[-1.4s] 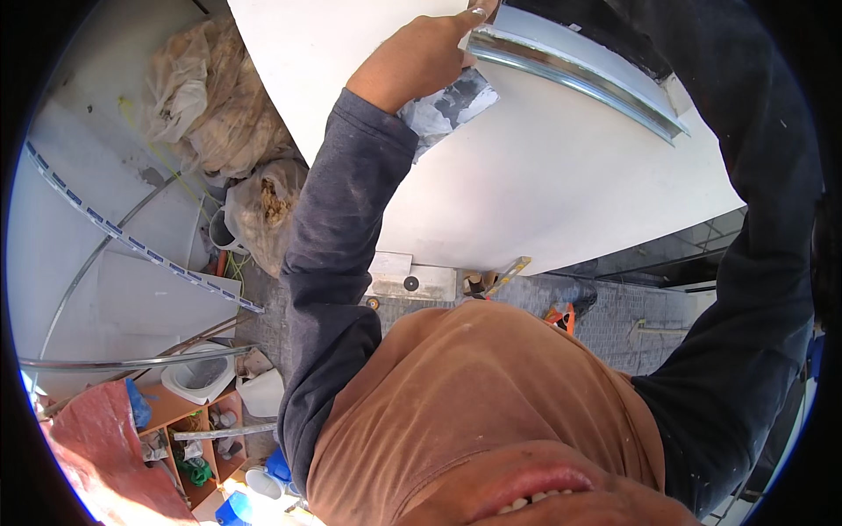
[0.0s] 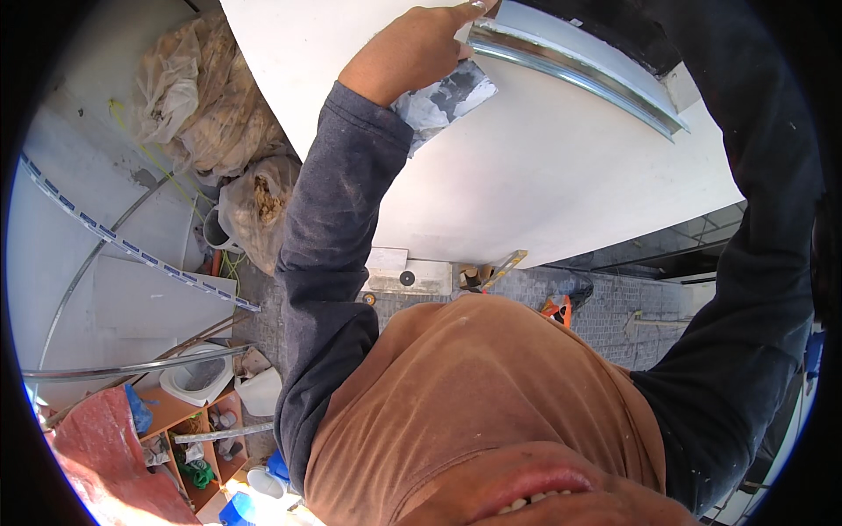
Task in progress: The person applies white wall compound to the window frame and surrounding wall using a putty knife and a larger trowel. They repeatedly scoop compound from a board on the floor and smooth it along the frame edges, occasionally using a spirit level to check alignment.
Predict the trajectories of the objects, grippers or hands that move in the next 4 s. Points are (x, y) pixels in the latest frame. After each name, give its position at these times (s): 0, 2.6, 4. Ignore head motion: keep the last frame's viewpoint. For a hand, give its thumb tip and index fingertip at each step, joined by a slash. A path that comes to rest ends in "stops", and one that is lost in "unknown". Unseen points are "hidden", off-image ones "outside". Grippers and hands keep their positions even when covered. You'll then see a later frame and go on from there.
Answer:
metal scraper blade with white compound: (445, 107) (443, 101) (472, 125)
left hand: (464, 44)/outside (459, 42)/outside (479, 73)/(486, 6)

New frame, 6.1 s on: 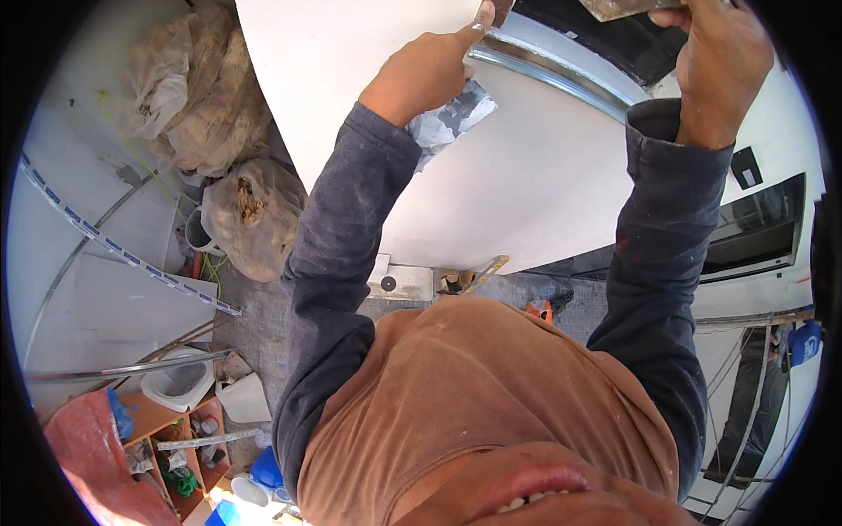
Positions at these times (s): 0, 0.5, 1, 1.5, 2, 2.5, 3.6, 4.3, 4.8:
metal scraper blade with white compound: (451, 120) (422, 110) (420, 108) (420, 111) (390, 222) (387, 252) (426, 262) (434, 301) (365, 325)
dark stained metal scraper blade: (629, 7) (566, 74) (556, 69) (581, 93) (526, 285) (664, 58) (569, 279) (477, 355) (512, 337)
left hand: (462, 68)/(475, 30) (442, 59)/(474, 12) (441, 54)/(460, 20) (439, 64)/(477, 10) (378, 195)/(392, 194) (378, 230)/(387, 226) (417, 242)/(424, 239) (436, 275)/(439, 277) (362, 294)/(361, 298)
right hand: (695, 5)/outside (596, 83)/(596, 77) (587, 75)/(584, 68) (616, 116)/(621, 108) (541, 280)/(541, 268) (676, 80)/(675, 64) (584, 281)/(589, 275) (495, 338)/(497, 339) (493, 264)/(509, 265)

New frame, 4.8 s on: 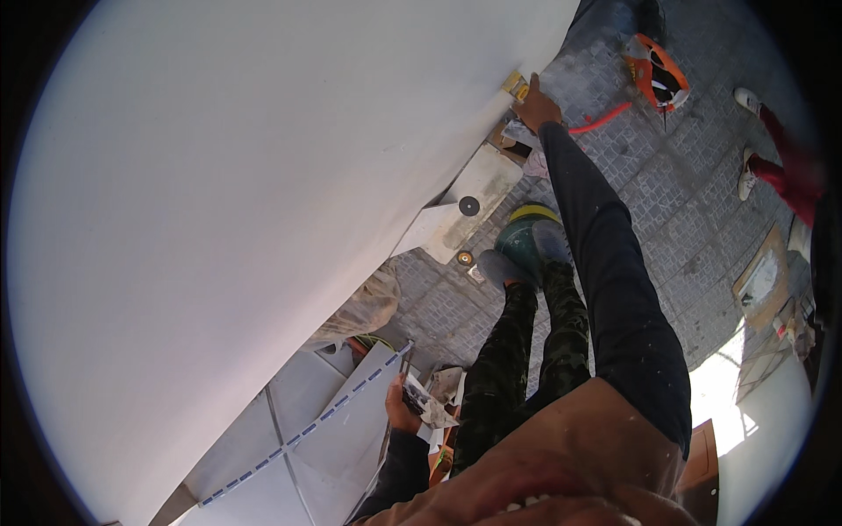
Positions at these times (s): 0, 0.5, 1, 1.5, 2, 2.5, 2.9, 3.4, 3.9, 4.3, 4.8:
metal scraper blade with white compound: (429, 402) (442, 372) (346, 495) hidden hidden hidden hidden hidden hidden hidden hidden
dark stained metal scraper blade: (583, 425) outside hidden hidden outside (199, 515) (215, 492) (196, 487) (188, 485) stops
silver and yellow spirit level: (514, 92) (537, 138) (142, 516) hidden hidden hidden hidden hidden hidden hidden hidden
left hand: (395, 382)/(404, 374) (428, 352)/(410, 331) (305, 481)/(258, 460) unknown
right hand: (515, 105)/(536, 76) (526, 163)/(552, 113) unknown

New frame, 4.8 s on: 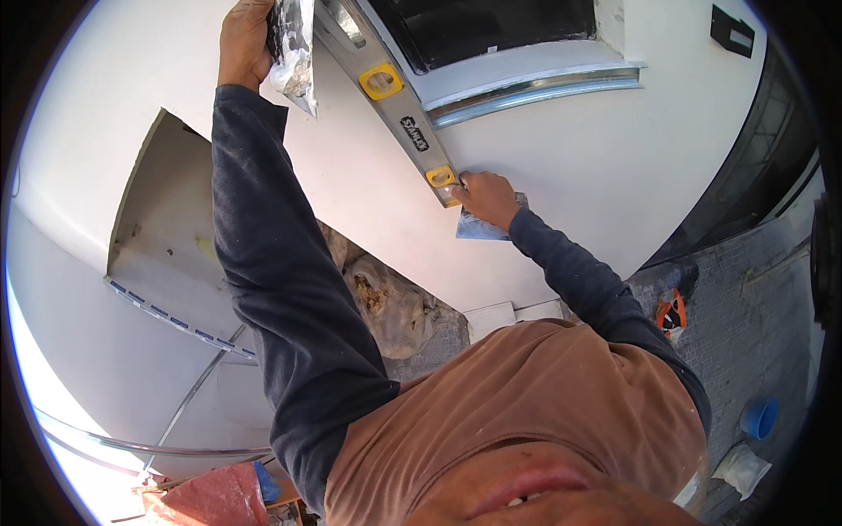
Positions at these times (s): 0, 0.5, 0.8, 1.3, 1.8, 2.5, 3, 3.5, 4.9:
metal scraper blade with white compound: (295, 50) (292, 61) (306, 65) (315, 45) (310, 48) (312, 45) (313, 45) (310, 41) (290, 58)

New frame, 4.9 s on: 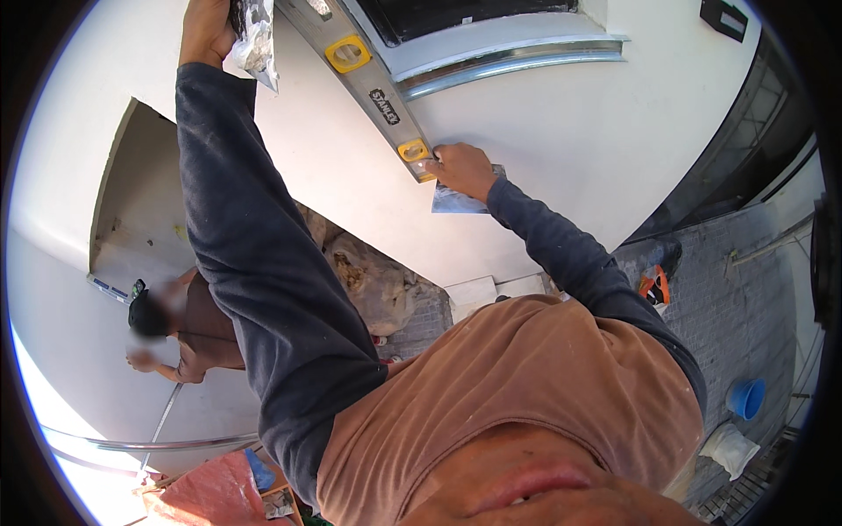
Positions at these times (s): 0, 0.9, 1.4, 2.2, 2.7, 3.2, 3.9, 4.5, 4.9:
metal scraper blade with white compound: (255, 37) (258, 47) (275, 55) (275, 49) (284, 17) (281, 19) (273, 23) stops
silver and yellow spirit level: (325, 20) (336, 32) (347, 28) (342, 19) outside outside (325, 2) (318, 2) (317, 3)

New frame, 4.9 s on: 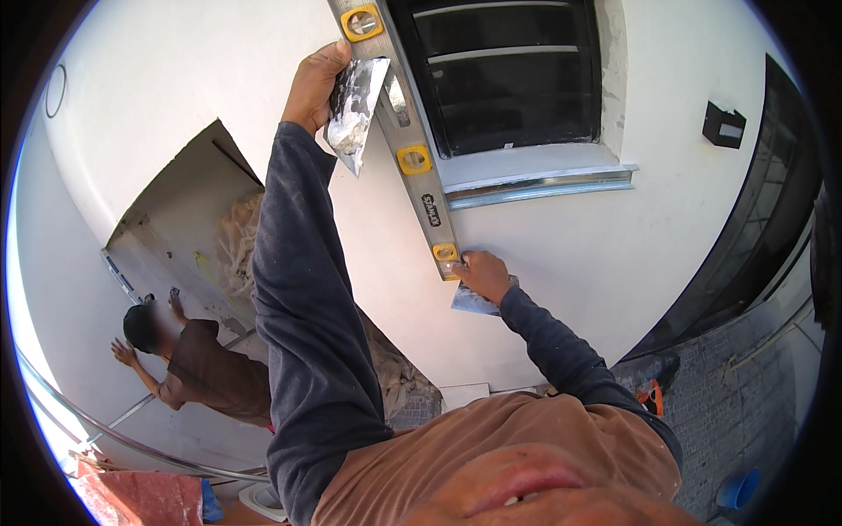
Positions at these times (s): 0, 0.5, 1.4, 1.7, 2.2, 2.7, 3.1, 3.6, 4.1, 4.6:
metal scraper blade with white compound: (355, 110) (352, 110) (362, 106) (362, 107) (362, 104) (362, 104) (359, 105) (360, 104) (355, 104) (497, 259)
dark stained metal scraper blade: (475, 299) (473, 297) (476, 294) (476, 292) (475, 291) (474, 290) (472, 289) (473, 288) (471, 288) (540, 368)
silver and yellow spirit level: (396, 103) (395, 101) (402, 99) (402, 98) (401, 97) (400, 97) (397, 97) (398, 96) (394, 96) (526, 210)
left hand: (344, 43)/(360, 49) (340, 42)/(360, 48) (348, 42)/(364, 46) (348, 41)/(363, 46) (348, 42)/(363, 46) (347, 42)/(362, 47) (345, 41)/(361, 46) (346, 42)/(361, 47) (340, 42)/(355, 48) (512, 206)/(508, 201)
right hand: (453, 267)/(465, 267) (453, 266)/(463, 265) (453, 261)/(467, 263) (452, 261)/(466, 262) (451, 260)/(465, 260) (451, 259)/(463, 259) (451, 258)/(463, 258) (450, 256)/(462, 257) (448, 257)/(459, 256) (531, 331)/(546, 320)

